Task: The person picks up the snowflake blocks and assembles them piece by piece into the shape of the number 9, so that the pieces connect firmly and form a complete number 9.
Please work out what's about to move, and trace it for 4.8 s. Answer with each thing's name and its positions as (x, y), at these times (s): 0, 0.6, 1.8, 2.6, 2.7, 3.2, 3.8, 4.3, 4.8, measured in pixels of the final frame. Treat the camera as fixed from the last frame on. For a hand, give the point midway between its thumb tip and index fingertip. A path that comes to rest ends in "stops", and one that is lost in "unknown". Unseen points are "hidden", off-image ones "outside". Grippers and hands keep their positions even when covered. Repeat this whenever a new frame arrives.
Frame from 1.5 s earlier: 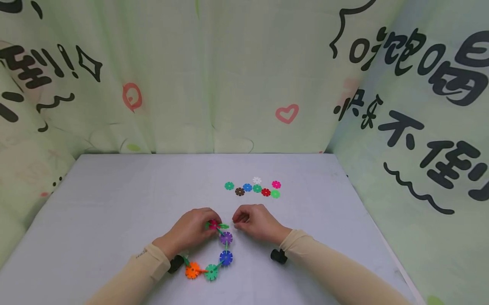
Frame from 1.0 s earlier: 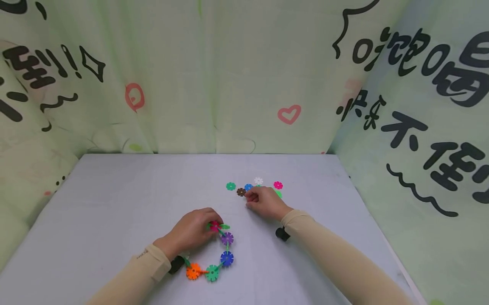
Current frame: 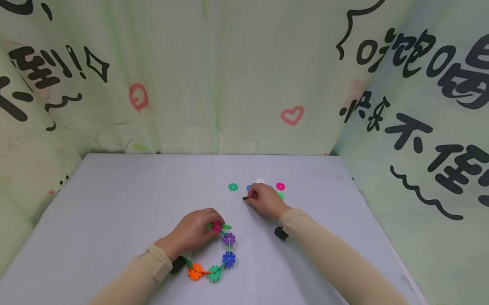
brown snowflake block: (246, 198) (236, 224) (234, 225) (232, 223) (231, 222) (229, 221) (230, 222) stops
right hand: (255, 199) (247, 224) (243, 225) (241, 221) (241, 220) (238, 220) (246, 204) (243, 190) (242, 189)

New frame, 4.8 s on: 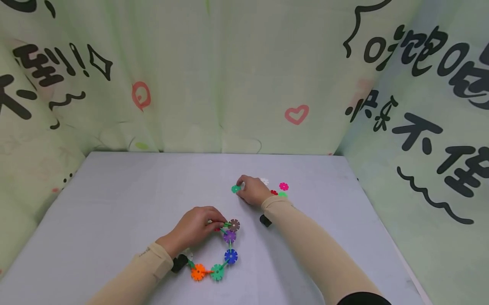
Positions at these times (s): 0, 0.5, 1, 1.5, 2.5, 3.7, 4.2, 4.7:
teal green snowflake block: (236, 189) (241, 194) (246, 224) (244, 223) (241, 222) stops
left hand: (232, 224) (232, 224) (231, 222) (231, 223) (231, 219) (231, 216) (233, 217) (240, 219)
right hand: (245, 188) (251, 195) (256, 226) (253, 224) (250, 223) stops

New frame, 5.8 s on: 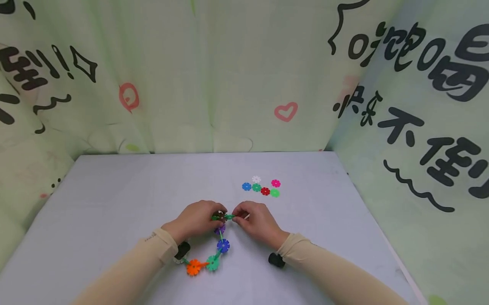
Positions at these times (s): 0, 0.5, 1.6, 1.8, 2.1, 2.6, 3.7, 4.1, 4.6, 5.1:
light green snowflake block: (274, 193) hidden (245, 219) (241, 219) (240, 218) (238, 219) (232, 222) stops
right hand: (240, 217) (271, 198) (255, 214) (251, 216) (250, 215) (248, 216) (243, 219) (244, 219) (245, 219) (270, 205)

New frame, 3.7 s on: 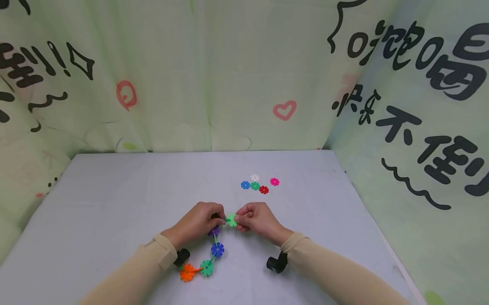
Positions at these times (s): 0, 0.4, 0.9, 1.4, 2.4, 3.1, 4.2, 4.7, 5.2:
red snowflake block: (264, 190) (264, 190) (264, 190) (264, 190) (263, 189) (266, 190) (238, 217) stops
right hand: (242, 217) (243, 217) (244, 217) (269, 203) (271, 189) (274, 192) (248, 219) (244, 219) (243, 219)

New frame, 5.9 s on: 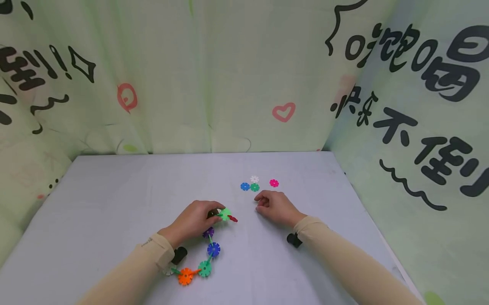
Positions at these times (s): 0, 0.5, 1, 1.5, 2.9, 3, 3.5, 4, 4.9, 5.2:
teal green snowflake block: (254, 187) (254, 187) (252, 187) (252, 187) (244, 219) (242, 220) (239, 219) (239, 218) stops
right hand: (262, 204) (263, 188) (263, 188) (260, 187) (253, 218) (251, 219) (248, 218) (247, 217) stops

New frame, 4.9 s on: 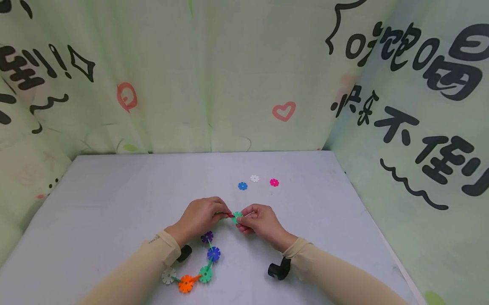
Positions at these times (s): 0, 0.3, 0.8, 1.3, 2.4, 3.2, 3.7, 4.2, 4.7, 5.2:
light blue snowflake block: (242, 186) (242, 186) (242, 186) (242, 186) (243, 185) (247, 201) (244, 219) (242, 218) stops
right hand: (245, 217) (244, 216) (243, 214) (242, 215) (248, 185) (255, 202) (251, 220) (248, 219) stops

